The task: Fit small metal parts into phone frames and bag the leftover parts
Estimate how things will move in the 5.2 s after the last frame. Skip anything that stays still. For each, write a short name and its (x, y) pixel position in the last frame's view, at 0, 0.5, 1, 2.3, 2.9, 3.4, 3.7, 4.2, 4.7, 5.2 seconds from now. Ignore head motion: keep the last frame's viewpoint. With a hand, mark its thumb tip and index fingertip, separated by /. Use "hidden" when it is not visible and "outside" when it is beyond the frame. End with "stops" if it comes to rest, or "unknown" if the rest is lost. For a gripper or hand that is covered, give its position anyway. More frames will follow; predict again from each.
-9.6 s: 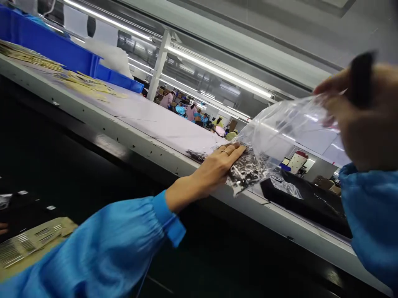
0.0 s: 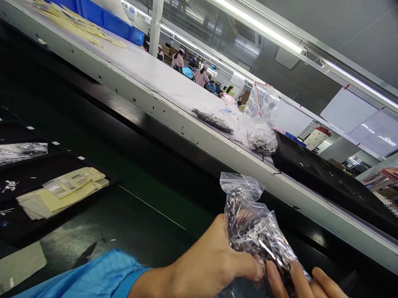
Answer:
small crumpled zip bag of metal parts: (240, 207) (239, 208) outside outside outside outside outside outside outside outside
left hand: (267, 276)/(265, 253) (266, 277)/(262, 263) outside outside outside outside outside outside outside outside

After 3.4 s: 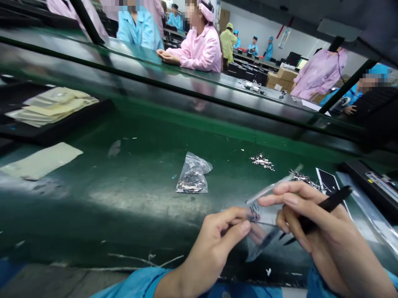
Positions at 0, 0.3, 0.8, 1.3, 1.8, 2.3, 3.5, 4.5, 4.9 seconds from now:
black tweezers: (318, 214) (333, 212) (312, 212) (299, 193) (268, 187) (265, 190) hidden (249, 248) (280, 227)
small crumpled zip bag of metal parts: (193, 175) (193, 175) (193, 175) (193, 175) (202, 171) (218, 201) (227, 210) (218, 221) (220, 222)
flat zip bag of parts with handwriting: (266, 219) (260, 224) (269, 244) (256, 205) (258, 190) stops
left hand: (253, 223)/(264, 222) (245, 224)/(254, 222) (244, 237)/(258, 235) (200, 187)/(204, 180) (201, 161)/(202, 166) (218, 177)/(220, 179) (237, 214)/(226, 235) (218, 219)/(211, 242) (220, 222)/(210, 247)
right hand: (280, 195)/(274, 199) (293, 199)/(285, 185) (275, 217)/(279, 225) (275, 193)/(274, 197) (245, 185)/(246, 184) (238, 188)/(238, 202) (234, 224)/(224, 229) (236, 227)/(230, 231) (254, 214)/(257, 231)

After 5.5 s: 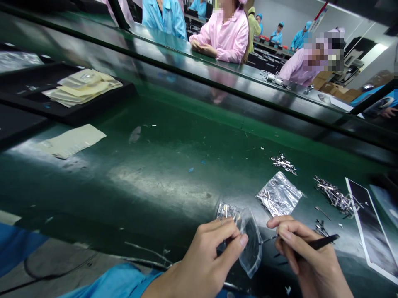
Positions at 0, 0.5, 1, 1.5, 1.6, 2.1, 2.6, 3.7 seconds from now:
black tweezers: (314, 245) (315, 255) (321, 264) (311, 284) (310, 288) (303, 199) (335, 197) outside
small crumpled zip bag of metal parts: (241, 232) (246, 227) (251, 226) (245, 224) (247, 224) (253, 230) (228, 206) (236, 209)
flat zip bag of parts with handwriting: (280, 195) (280, 195) (280, 195) (280, 195) (280, 195) (279, 198) (289, 200) (329, 247)
thin dark metal strip: (269, 240) (267, 246) (271, 249) hidden hidden hidden hidden hidden
left hand: (242, 234)/(233, 260) (261, 248)/(264, 258) (264, 247)/(262, 267) (259, 249)/(265, 254) (262, 254)/(265, 259) (261, 255)/(263, 255) (238, 225)/(244, 225) (290, 247)/(290, 248)
right hand: (281, 228)/(278, 241) (276, 235)/(275, 252) (281, 243)/(278, 255) unknown

